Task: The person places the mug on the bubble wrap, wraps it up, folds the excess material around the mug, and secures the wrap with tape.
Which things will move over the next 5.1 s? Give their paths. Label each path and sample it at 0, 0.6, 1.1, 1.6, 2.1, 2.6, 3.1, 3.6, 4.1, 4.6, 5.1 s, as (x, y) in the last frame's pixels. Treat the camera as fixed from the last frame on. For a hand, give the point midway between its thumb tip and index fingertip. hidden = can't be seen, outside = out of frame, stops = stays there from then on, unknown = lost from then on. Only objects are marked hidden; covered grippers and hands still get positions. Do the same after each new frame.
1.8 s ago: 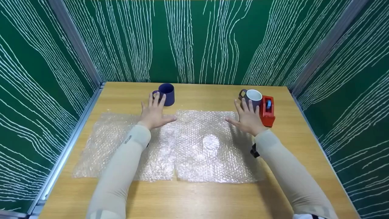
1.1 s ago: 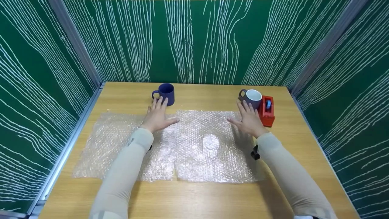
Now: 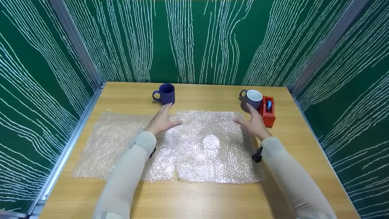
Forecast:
left hand: (185, 111) (188, 118) (191, 125) (193, 129) (193, 125) (190, 123) (186, 127) (186, 127) (187, 125) (186, 127) (186, 128)
right hand: (248, 109) (250, 115) (251, 121) (254, 126) (258, 128) (258, 129) (253, 127) (255, 117) (257, 107) (259, 102) (257, 101)

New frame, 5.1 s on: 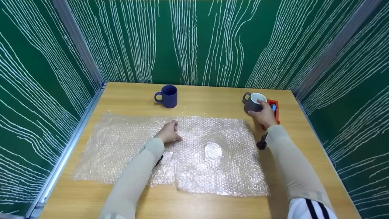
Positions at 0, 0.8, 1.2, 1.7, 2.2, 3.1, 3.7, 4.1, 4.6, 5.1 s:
gray mug with white interior: (255, 103) (252, 105) (249, 109) (250, 110) (250, 110) (250, 110) (247, 106) (247, 106) (245, 109) (239, 114)
right hand: (261, 105) (258, 105) (258, 108) (262, 102) (262, 104) (260, 106) (256, 102) (256, 103) (254, 106) (248, 111)

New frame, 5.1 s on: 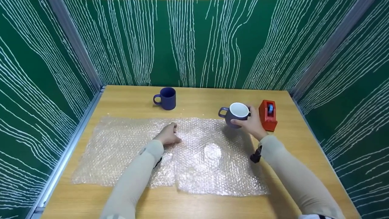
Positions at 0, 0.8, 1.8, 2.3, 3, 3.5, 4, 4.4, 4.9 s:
gray mug with white interior: (237, 115) (225, 122) (217, 131) (217, 136) (217, 143) stops
left hand: (188, 132) (187, 133) (187, 132) (187, 133) (187, 133) (187, 133) (187, 128) (191, 120) (196, 118)
right hand: (246, 112) (233, 119) (224, 128) (224, 134) (223, 140) stops

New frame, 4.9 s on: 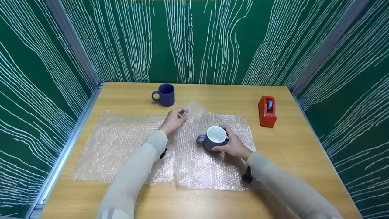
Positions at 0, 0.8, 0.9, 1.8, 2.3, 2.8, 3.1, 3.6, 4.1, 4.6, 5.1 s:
gray mug with white interior: (215, 139) (210, 131) stops
clear bubble wrap sheet: (212, 156) (208, 149) (207, 148) (206, 148) (209, 149) stops
left hand: (195, 114) (202, 109) (202, 109) (209, 115) (216, 125) (217, 132) (218, 133) (218, 133) (216, 118) (216, 119) (217, 122)
right hand: (222, 137) (218, 129) (218, 128) (223, 119) (234, 114) (232, 110) (227, 112) (224, 115) (223, 116) (225, 116) (234, 118)

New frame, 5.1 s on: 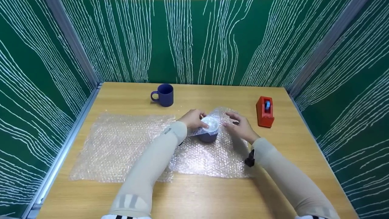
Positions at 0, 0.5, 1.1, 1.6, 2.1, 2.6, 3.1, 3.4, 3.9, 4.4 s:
clear bubble wrap sheet: (210, 147) (212, 148) (213, 147) (211, 148) (211, 148) (210, 148) (208, 147) (208, 147) (206, 147) (201, 146)
right hand: (233, 117) (238, 122) (238, 134) (239, 147) (248, 154) (250, 157) (246, 146) (244, 140) (240, 132) (238, 125)

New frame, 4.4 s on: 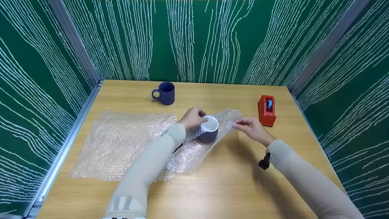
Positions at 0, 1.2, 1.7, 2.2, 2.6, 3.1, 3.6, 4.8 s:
left hand: (215, 117) (211, 108) (210, 108) (204, 109) (203, 109) (204, 110) (210, 112) (213, 120)
right hand: (239, 124) (227, 110) (223, 109) (222, 110) (219, 119) (215, 126) (214, 128) (218, 133)

